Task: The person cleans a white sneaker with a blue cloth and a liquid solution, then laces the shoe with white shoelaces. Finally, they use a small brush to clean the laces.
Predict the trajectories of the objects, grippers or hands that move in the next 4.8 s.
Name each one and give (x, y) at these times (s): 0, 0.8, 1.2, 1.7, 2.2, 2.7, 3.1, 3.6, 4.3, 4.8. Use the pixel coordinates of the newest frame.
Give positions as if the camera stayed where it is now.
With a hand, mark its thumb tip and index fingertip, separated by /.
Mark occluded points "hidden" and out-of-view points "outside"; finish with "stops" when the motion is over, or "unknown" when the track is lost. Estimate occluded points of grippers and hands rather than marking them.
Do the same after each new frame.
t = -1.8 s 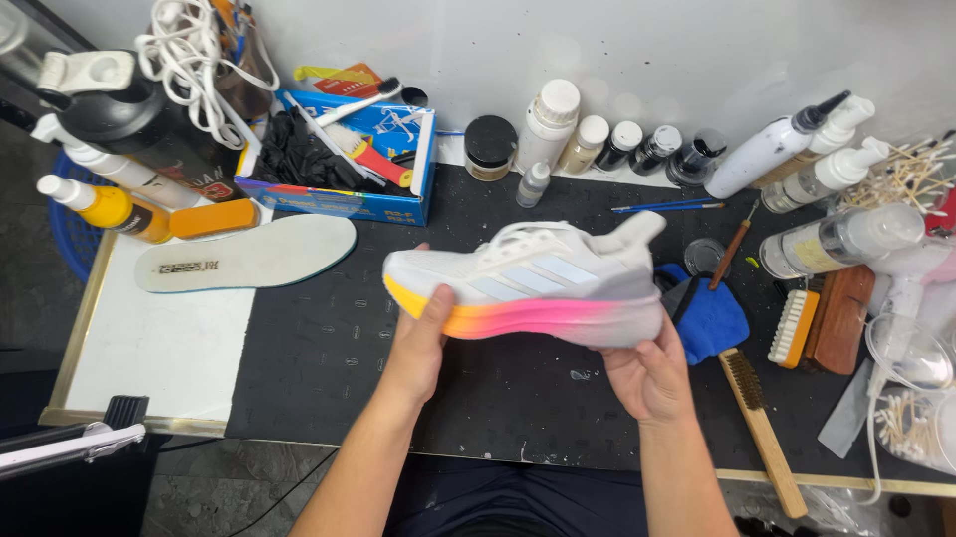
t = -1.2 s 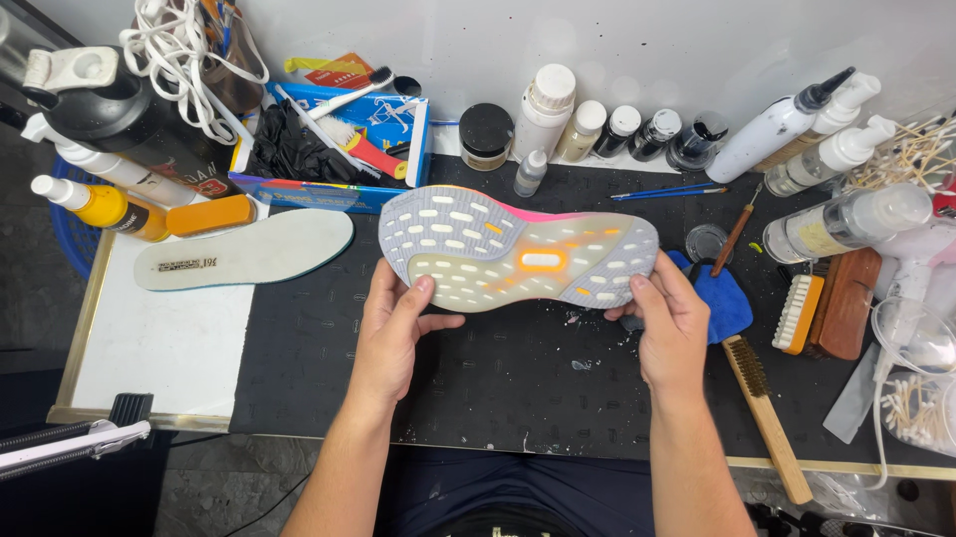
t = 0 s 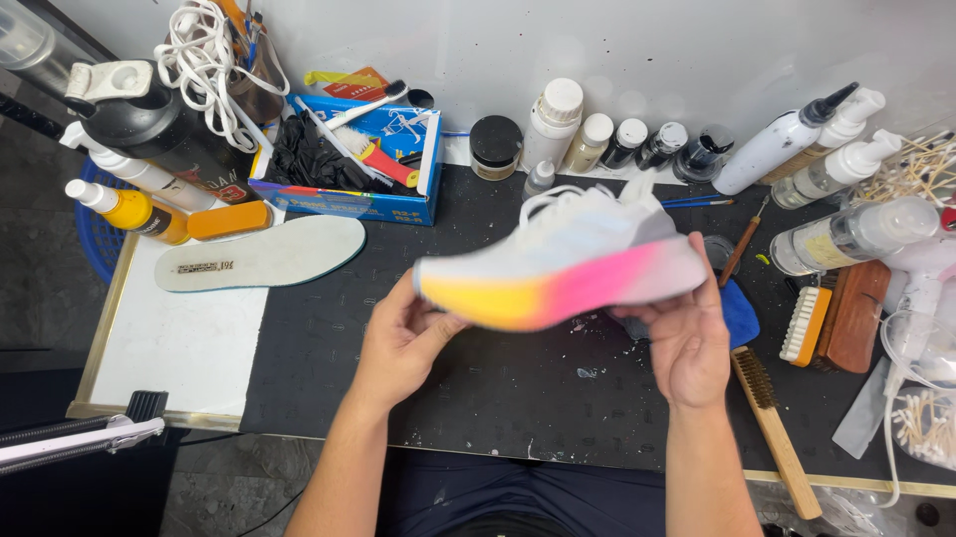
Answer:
white sneaker with pink and orange sole: (560, 268) (568, 318) stops
blue and gray cloth: (738, 313) (738, 313) (738, 313) (738, 313) (738, 313) (738, 313) (738, 313) (715, 321) (731, 339) (721, 356)
left hand: (466, 312)/(461, 268) (536, 321)/(517, 301) (550, 315)/(551, 301) (569, 305)/(573, 278) (628, 356)/(641, 330) (634, 355)/(647, 342) (620, 321)/(641, 315) (682, 357)/(704, 305) (658, 318)/(668, 288) (676, 340)/(696, 313)
right hand: (709, 302)/(692, 240) (596, 297)/(591, 290) (624, 316)/(590, 313) (698, 315)/(633, 272) (665, 337)/(649, 337) (660, 370)/(642, 358) (670, 335)/(663, 323) (679, 348)/(694, 348) (781, 337)/(729, 340) (683, 345)/(679, 347)

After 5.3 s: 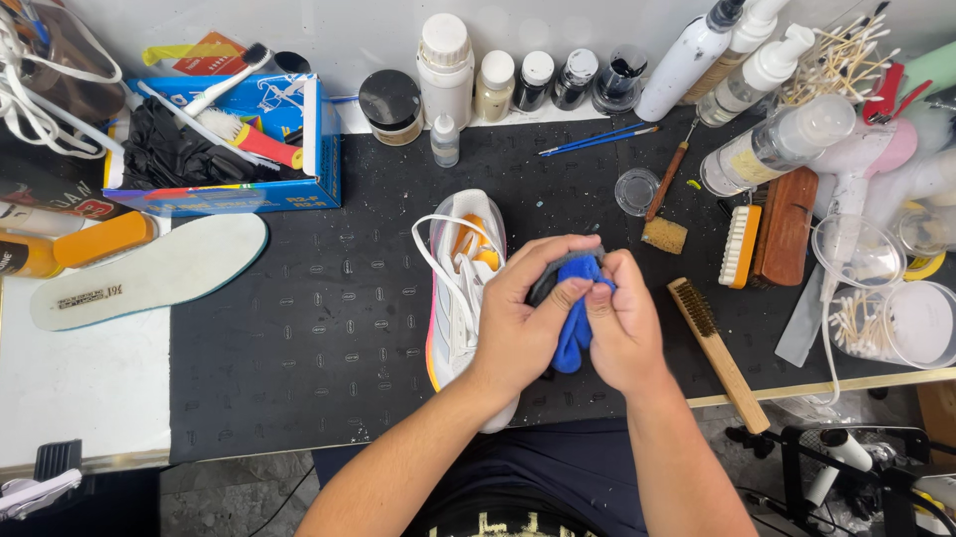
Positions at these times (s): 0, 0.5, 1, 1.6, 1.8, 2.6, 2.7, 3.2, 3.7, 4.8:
white sneaker with pink and orange sole: (460, 303) (460, 303) (460, 303) (450, 318) (359, 325) (297, 337) stops
blue and gray cloth: (572, 310) (558, 291) (595, 297) (560, 306) stops
clear flip-top pump bottle: (774, 146) (774, 146) (774, 146) (774, 146) (774, 146) (599, 205) (572, 216) (550, 215) (532, 210) (537, 178)
left hand: (587, 280)/(590, 242) (548, 255)/(546, 223) (594, 318)/(579, 248) (474, 318)/(380, 214) (378, 337)/(314, 208) (608, 273)/(614, 163) (591, 244)/(621, 152) (572, 232)/(591, 168) (600, 164)/(550, 158) (539, 176)/(538, 146)
right hand: (593, 279)/(591, 284) (680, 283)/(633, 306) (601, 291)/(612, 273) (630, 273)/(653, 252) (744, 189)/(856, 152) (573, 245)/(658, 148) (535, 251)/(608, 153) (524, 253)/(566, 171) (513, 244)/(536, 167) (512, 224)/(554, 142)

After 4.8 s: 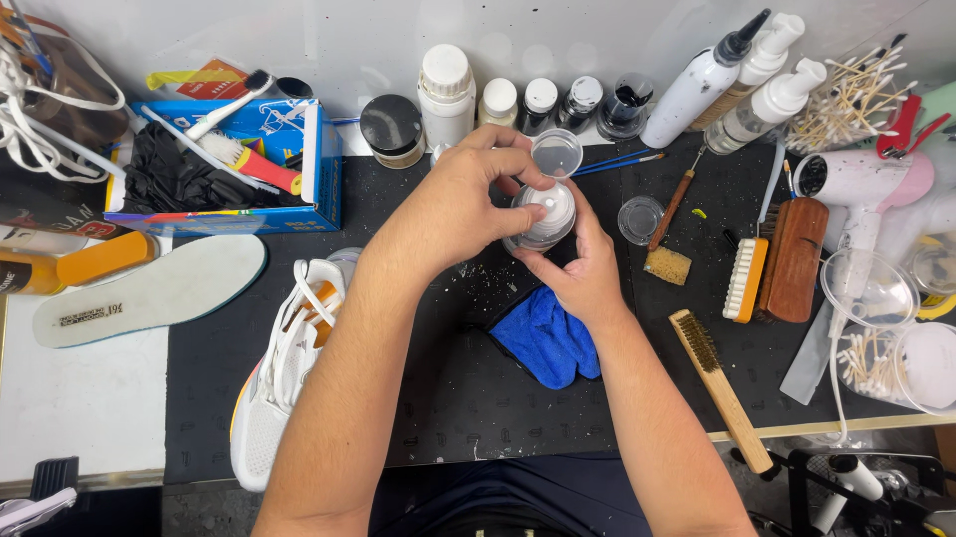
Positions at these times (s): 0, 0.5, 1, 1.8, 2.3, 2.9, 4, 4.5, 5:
blue and gray cloth: (545, 336) (545, 336) (545, 336) (545, 336) (525, 335) (527, 216) (495, 312) (513, 325) (519, 320)
left hand: (544, 216)/(544, 187) (542, 211)/(543, 179) (542, 212)/(544, 185) (523, 197)/(513, 151) (473, 301)/(469, 298) (548, 204)/(520, 143) (519, 315)/(513, 293) (522, 314)/(522, 290) (529, 306)/(526, 296)
right hand: (517, 255)/(560, 176) (516, 256)/(559, 178) (517, 257)/(560, 178) (515, 257)/(563, 177) (596, 228)/(593, 186) (598, 226)/(592, 200) (530, 311)/(540, 300) (561, 321)/(553, 314) (559, 313)/(545, 311)

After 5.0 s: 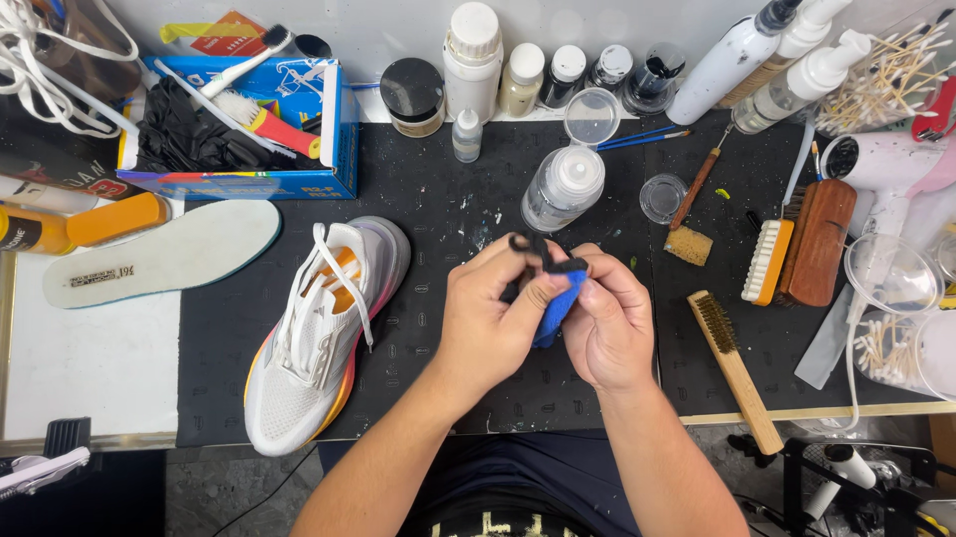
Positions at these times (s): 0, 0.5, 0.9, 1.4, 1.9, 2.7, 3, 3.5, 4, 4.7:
blue and gray cloth: (553, 289) (550, 279) (549, 285) (550, 295) (587, 279) (560, 285) (569, 282) (567, 270) (558, 285) (547, 279)
left hand: (560, 276)/(557, 266) (557, 261)/(554, 255) (553, 259)/(553, 245) (585, 180)/(586, 154) (600, 235)/(604, 202) (580, 259)/(573, 235) (587, 273)/(578, 249) (580, 268)/(574, 244) (570, 247)/(561, 230) (568, 166)/(592, 146)
right hand: (587, 286)/(572, 283) (581, 277)/(570, 273) (586, 266)/(567, 258) (662, 255)/(649, 256) (751, 253)/(656, 177) (666, 377)/(621, 228) (681, 361)/(627, 222) (659, 360)/(605, 229) (647, 381)/(609, 247) (759, 335)/(747, 247)

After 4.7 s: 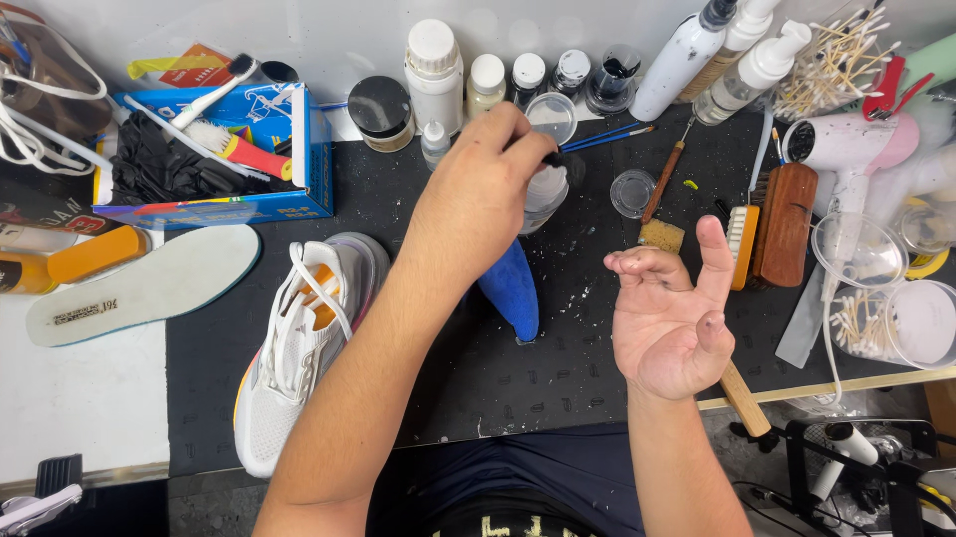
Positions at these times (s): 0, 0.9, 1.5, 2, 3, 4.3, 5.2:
left hand: (524, 170)/(545, 150) (536, 166)/(536, 140) (533, 177)/(534, 154) (534, 177)/(542, 155) (543, 269)/(538, 257) (484, 281)/(491, 261) (500, 313)/(510, 291)
right hand: (719, 319)/(702, 234) (633, 246)/(658, 191) (582, 246)/(620, 169) (590, 247)/(625, 173) (614, 360)/(578, 238) (551, 354)/(530, 236) (582, 344)/(545, 220)

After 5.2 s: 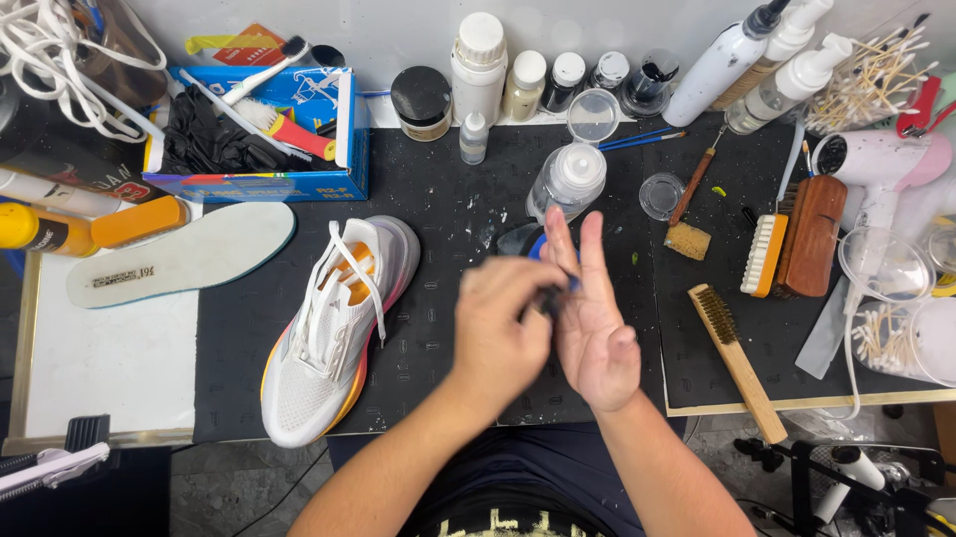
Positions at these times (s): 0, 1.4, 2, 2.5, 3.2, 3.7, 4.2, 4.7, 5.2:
blue and gray cloth: (544, 272) (545, 273) (532, 283) (527, 283) (528, 277) (558, 278) (552, 303) (806, 196) (765, 163)
left hand: (541, 299)/(553, 277) (512, 259)/(518, 245) (559, 305)/(554, 284) (545, 301)/(542, 286) (520, 300)/(532, 287) (477, 278)/(479, 267) (531, 313)/(535, 286) (582, 250)/(522, 152) (612, 202)/(573, 89)
right hand: (634, 328)/(592, 210) (562, 358)/(543, 242) (586, 293)/(543, 262) (557, 311)/(540, 275) (544, 302)/(544, 284) (682, 290)/(658, 287) (557, 324)/(560, 271) (803, 214)/(852, 183) (543, 260)/(610, 161)

